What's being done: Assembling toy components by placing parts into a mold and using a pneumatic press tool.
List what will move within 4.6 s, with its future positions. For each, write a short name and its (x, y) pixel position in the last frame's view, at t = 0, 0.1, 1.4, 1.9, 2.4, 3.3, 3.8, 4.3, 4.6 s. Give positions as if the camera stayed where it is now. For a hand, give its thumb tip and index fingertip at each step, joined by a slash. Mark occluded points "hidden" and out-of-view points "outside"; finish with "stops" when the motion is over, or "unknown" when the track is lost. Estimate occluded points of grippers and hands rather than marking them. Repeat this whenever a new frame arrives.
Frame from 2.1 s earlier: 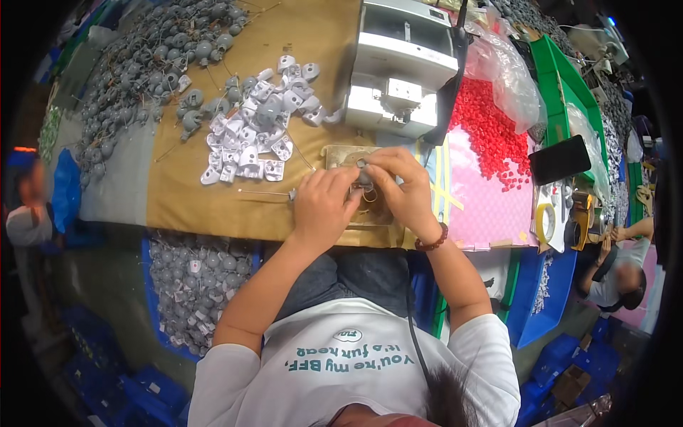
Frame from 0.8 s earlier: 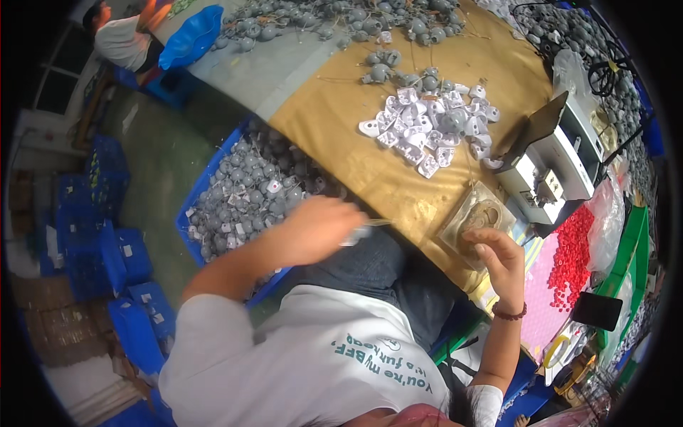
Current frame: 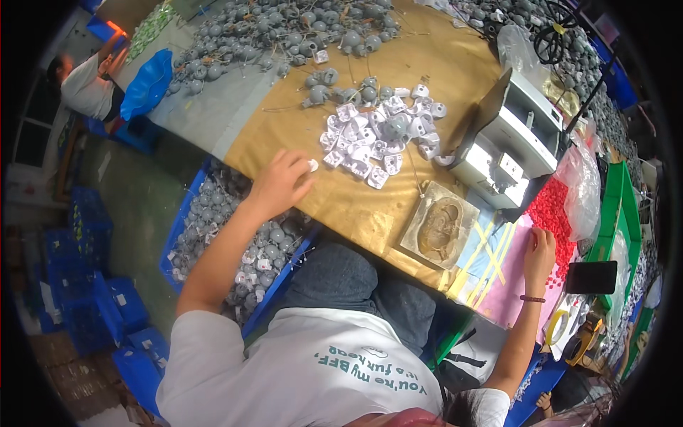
gray toy head with string: (318, 95) (318, 95) hidden (397, 225) (410, 248) (464, 231) (490, 221) (451, 214) (452, 211)
white plastic toy shell: (312, 165) (297, 172) (442, 219) (452, 222) (445, 220) stops
left hand: (307, 179)/(302, 172) (297, 184)/(290, 177) (325, 89)/(324, 84) (429, 188)/(421, 210) (417, 260)/(429, 235) (425, 235)/(446, 220) (425, 236)/(442, 220) (422, 238)/(438, 224) (437, 230)/(448, 211)
right hand: (535, 236)/(537, 231) (536, 235)/(538, 231) (447, 233)/(453, 217) (470, 239)/(483, 215) (452, 244)/(450, 230) (486, 254)/(489, 238) (487, 228)/(485, 214) (446, 219)/(458, 214) (443, 219)/(463, 205)

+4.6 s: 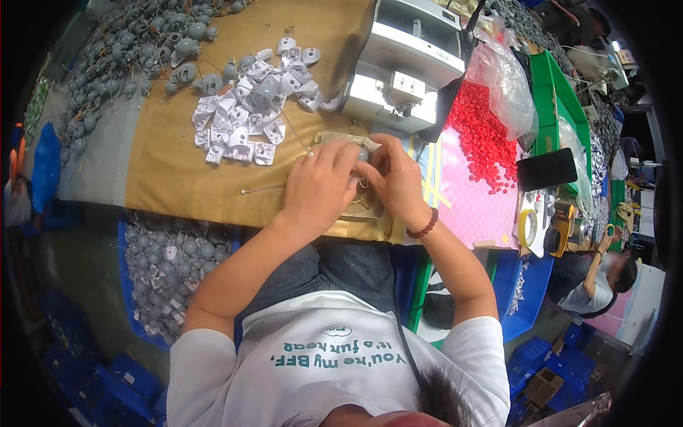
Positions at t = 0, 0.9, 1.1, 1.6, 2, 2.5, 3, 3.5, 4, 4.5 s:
black electric screwdriver: (449, 96) (505, 39) (446, 37) (468, 98) (465, 128) (482, 105) (453, 97) stops
left hand: (351, 181)/(354, 158) (352, 175)/(358, 155) (350, 177)/(355, 156) (352, 177)/(354, 156) (352, 176)/(355, 159) (351, 177)/(352, 150) (351, 182)/(357, 162) (352, 181)/(361, 162) (205, 257)/(203, 230) (326, 132)/(326, 116)
right hand: (354, 166)/(370, 144) (442, 30)/(463, 14) (400, 42)/(421, 29) (378, 119)/(399, 111) (364, 147)/(412, 92) (417, 112)/(444, 76) (373, 160)/(375, 148) (397, 126)/(386, 127) (442, 151)/(443, 142) (443, 149)/(442, 142)

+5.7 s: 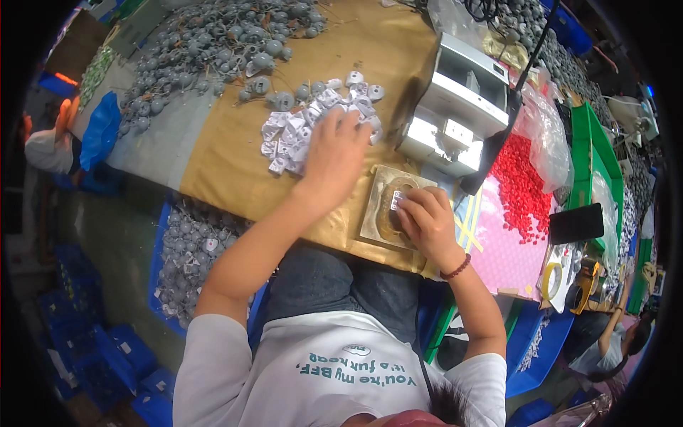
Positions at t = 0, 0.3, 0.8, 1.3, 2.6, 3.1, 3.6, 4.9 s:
black electric screwdriver: (493, 147) (493, 147) (493, 147) (493, 147) (493, 147) (493, 147) (493, 147) (503, 103)
gray toy head with string: (282, 101) (298, 126) (332, 176) (368, 232) (452, 220) (443, 186) (408, 191) (410, 193)
left hand: (355, 149)/(366, 126) (297, 112)/(294, 98) (411, 187)/(417, 183) (378, 240)/(384, 223) (384, 225)/(401, 204) (384, 224)/(400, 205) (397, 215)/(404, 194) (397, 208)/(405, 189)
right hand: (403, 212)/(403, 204) (404, 214)/(405, 203) (438, 211)/(452, 184) (418, 215)/(409, 202) (443, 222)/(453, 209) (442, 192)/(437, 175) (403, 200)/(421, 186) (452, 116)/(472, 105)

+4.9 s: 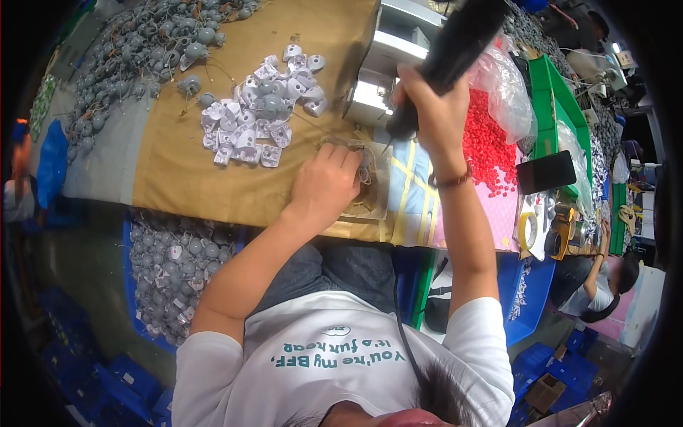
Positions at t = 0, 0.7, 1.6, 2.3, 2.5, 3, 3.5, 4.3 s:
black electric screwdriver: (454, 53) (460, 107) (495, 112) (448, 99) stops
left hand: (353, 178)/(358, 157) (354, 177)/(356, 162) (353, 179)/(355, 154) (355, 183)/(360, 164) (349, 188)/(358, 167) (238, 176)/(243, 153) (240, 150)/(245, 133) (355, 193)/(366, 174)
right hand: (397, 72)/(419, 59) (375, 133)/(385, 125) (450, 111)/(454, 106) (394, 130)/(382, 134) (394, 127)/(380, 132) (392, 185)/(384, 178) (472, 189)/(474, 184) (401, 177)/(403, 163)

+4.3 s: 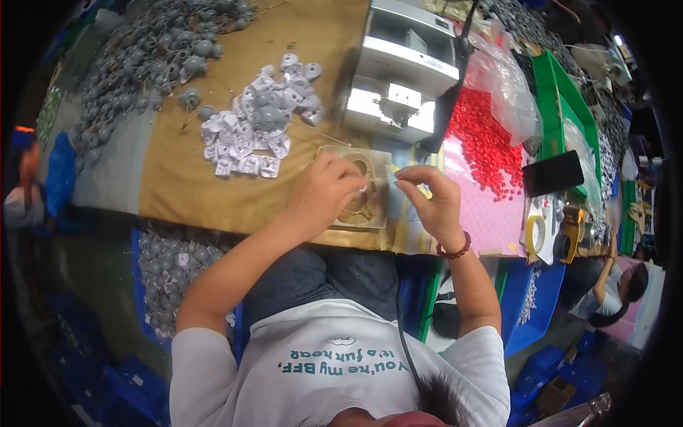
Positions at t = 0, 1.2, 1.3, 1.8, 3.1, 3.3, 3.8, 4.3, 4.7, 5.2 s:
black electric screwdriver: (447, 102) (447, 102) (447, 102) (447, 102) (447, 102) (447, 102) (447, 102) (447, 102) (536, 111) (433, 40)
gray toy head with string: (268, 116) (346, 241) (345, 239) (334, 205) (403, 162) (375, 170) (362, 168) stops
white plastic toy shell: (362, 187) (348, 182) (348, 182) (350, 177) (353, 180) (353, 178) (350, 180) (360, 183) stops
left hand: (354, 202)/(365, 183) (351, 227)/(352, 210) (352, 237)/(351, 209) (342, 211)/(338, 191) (340, 203)/(355, 185) (337, 204)/(351, 187) (341, 203)/(351, 185) (352, 190)/(358, 166) stops
right hand: (399, 185)/(401, 171) (367, 219)/(358, 189) (370, 215)/(363, 205) (363, 198)/(355, 183) (395, 173)/(401, 151) (378, 181)/(371, 152) (367, 179)/(362, 151) (451, 105)/(473, 90) (479, 83)/(526, 60) (388, 51)/(407, 37)

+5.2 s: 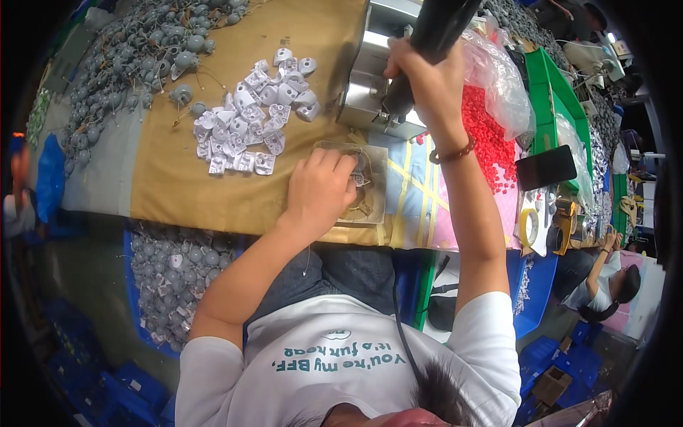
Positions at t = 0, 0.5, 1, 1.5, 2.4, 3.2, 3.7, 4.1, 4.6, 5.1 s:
black electric screwdriver: (435, 37) (450, 98) (459, 152) (487, 108) (444, 102) stops
white plastic toy shell: (265, 163) (265, 163) (265, 163) (265, 163) (265, 163) (265, 163) (312, 177) (353, 189) (350, 176) (352, 175)
left hand: (349, 185)/(353, 163) (350, 184)/(350, 166) (351, 183)/(352, 169) (349, 183)/(350, 158) (352, 185)/(354, 166) (232, 209)/(231, 189) (323, 188)/(336, 179) (347, 196)/(348, 182) (309, 169)/(311, 146) (179, 108)/(181, 102)
right hand: (390, 46)/(409, 33) (365, 133)/(420, 69) (361, 161)/(374, 138) (433, 109)/(446, 100) (392, 132)/(379, 133) (468, 153)/(467, 144) (451, 155)/(451, 148) (385, 187)/(388, 181) (361, 192)/(354, 179) (371, 181)/(372, 162)

